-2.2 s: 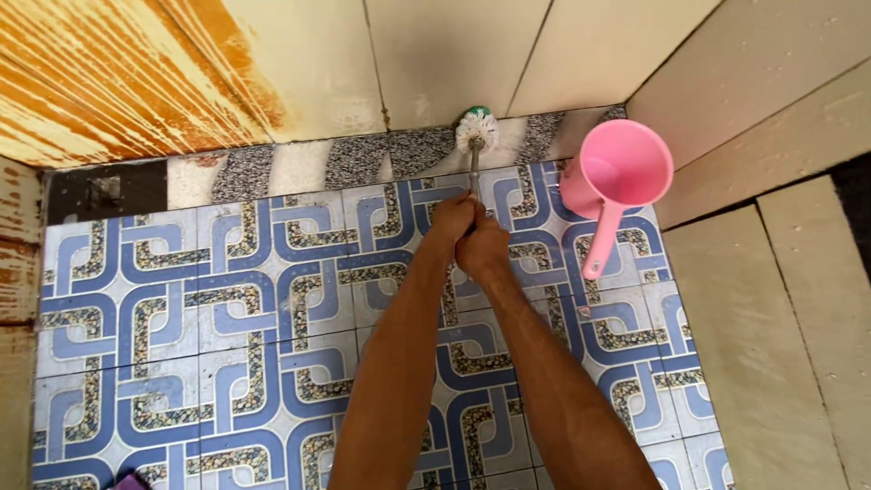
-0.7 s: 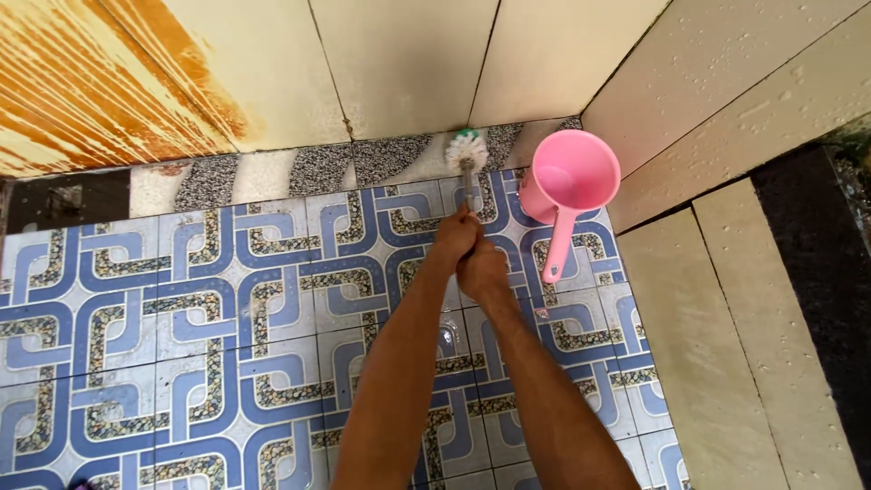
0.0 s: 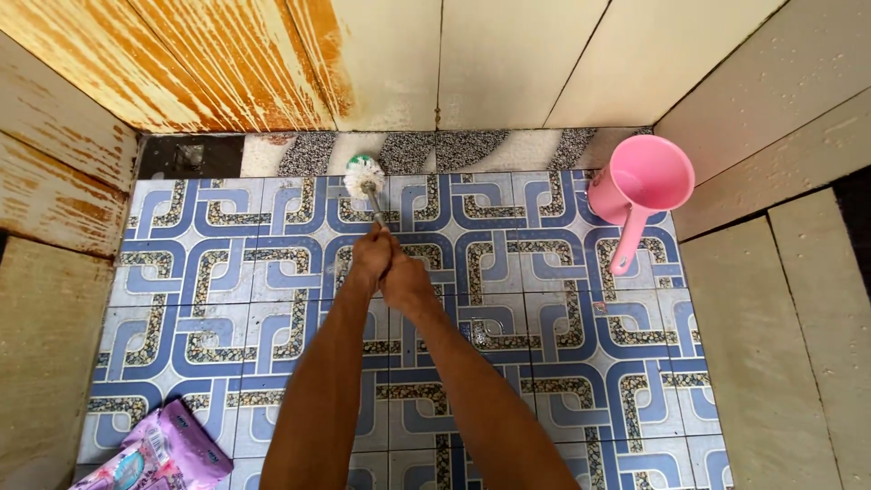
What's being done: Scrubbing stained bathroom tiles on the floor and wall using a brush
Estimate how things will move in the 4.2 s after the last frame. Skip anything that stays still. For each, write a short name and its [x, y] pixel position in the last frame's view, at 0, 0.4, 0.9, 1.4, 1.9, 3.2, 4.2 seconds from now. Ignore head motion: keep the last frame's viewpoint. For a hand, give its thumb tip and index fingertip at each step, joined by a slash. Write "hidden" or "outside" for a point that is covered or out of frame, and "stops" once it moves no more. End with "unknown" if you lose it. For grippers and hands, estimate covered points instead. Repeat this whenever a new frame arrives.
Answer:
green and white toilet brush: [373, 200] [516, 203] [479, 162] [310, 156] [370, 153] [456, 137] [428, 151]
left hand: [387, 229]/[387, 226] [523, 229]/[523, 241] [496, 191]/[496, 210] [333, 179]/[344, 196] [398, 176]/[408, 198] [472, 163]/[479, 168] [450, 150]/[454, 160]
right hand: [381, 271]/[386, 238] [514, 265]/[525, 245] [484, 226]/[489, 204] [335, 207]/[332, 188] [412, 199]/[405, 185] [491, 213]/[497, 203] [476, 186]/[466, 165]

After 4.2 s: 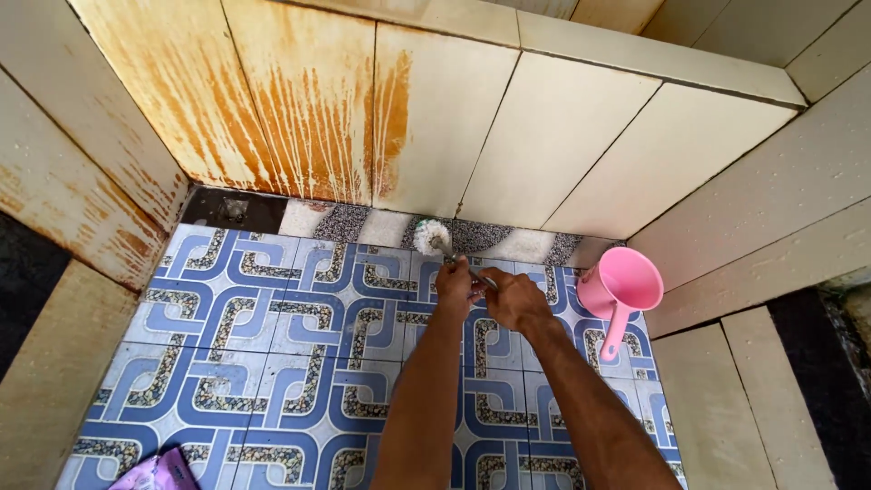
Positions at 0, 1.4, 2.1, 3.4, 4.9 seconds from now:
green and white toilet brush: [448, 255] [391, 224] [458, 234] [412, 237] [381, 259]
left hand: [464, 255]/[466, 264] [419, 239]/[425, 244] [484, 242]/[488, 246] [433, 244]/[443, 261] [398, 272]/[398, 289]
right hand: [491, 293]/[483, 273] [446, 257]/[433, 242] [511, 261]/[496, 248] [461, 271]/[451, 259] [419, 311]/[417, 287]

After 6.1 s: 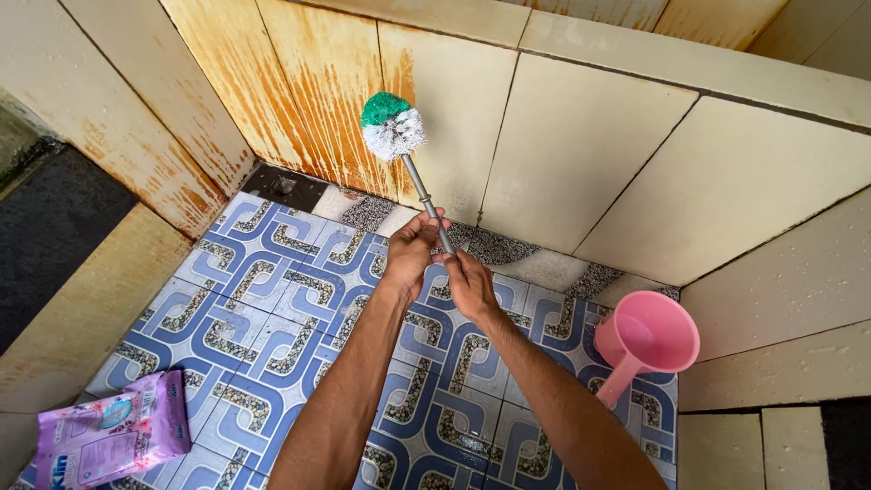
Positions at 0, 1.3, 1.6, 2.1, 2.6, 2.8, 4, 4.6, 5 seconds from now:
green and white toilet brush: [416, 180] [398, 272] [391, 279] [413, 271] stops
left hand: [436, 221]/[445, 214] [408, 300]/[404, 300] [396, 292]/[391, 297] [395, 252]/[391, 254] [360, 175]/[361, 182] [339, 135]/[339, 144] outside outside outside
right hand: [448, 255]/[438, 257] [407, 324]/[414, 326] [399, 323]/[409, 305] [398, 253]/[404, 232] [400, 205]/[414, 179] [392, 166]/[411, 145] outside outside outside

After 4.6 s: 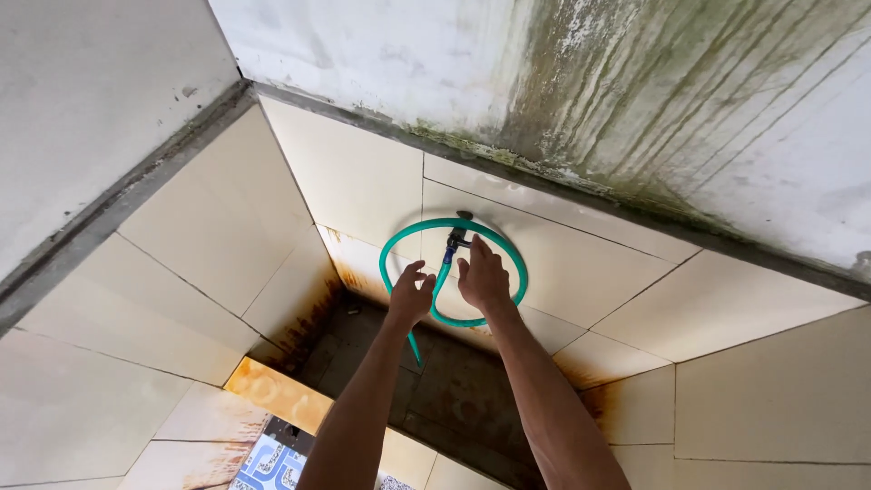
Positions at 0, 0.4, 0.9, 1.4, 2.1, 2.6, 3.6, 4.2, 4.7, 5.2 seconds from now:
green hose: [476, 227] [476, 227] [450, 213] [424, 312] outside outside outside outside outside outside
left hand: [433, 277]/[421, 262] [423, 238]/[408, 222] [407, 217]/[403, 210] [395, 272]/[397, 274] outside outside outside outside outside outside
right hand: [460, 260]/[478, 234] [451, 250]/[458, 252] [435, 246]/[443, 244] [439, 284]/[448, 292] outside/[285, 483] outside outside outside outside outside

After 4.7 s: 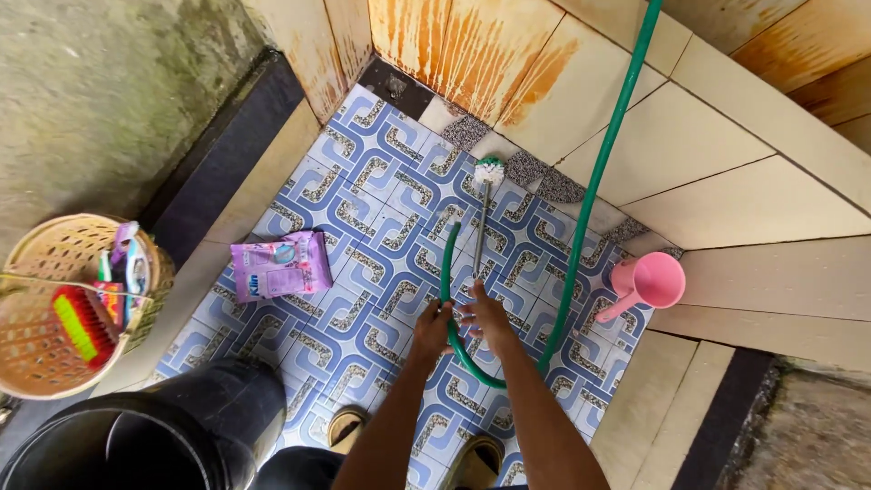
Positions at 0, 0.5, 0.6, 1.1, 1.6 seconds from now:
green hose: [572, 272] [562, 264] [554, 265] [556, 283] [545, 303]
left hand: [448, 303]/[456, 306] [452, 325]/[457, 332] [432, 299]/[442, 310] [401, 270]/[405, 269] [376, 302]/[379, 303]
right hand: [477, 282]/[463, 294] [459, 252]/[453, 257] [447, 250]/[442, 254] [412, 269]/[415, 276] [388, 309]/[399, 317]

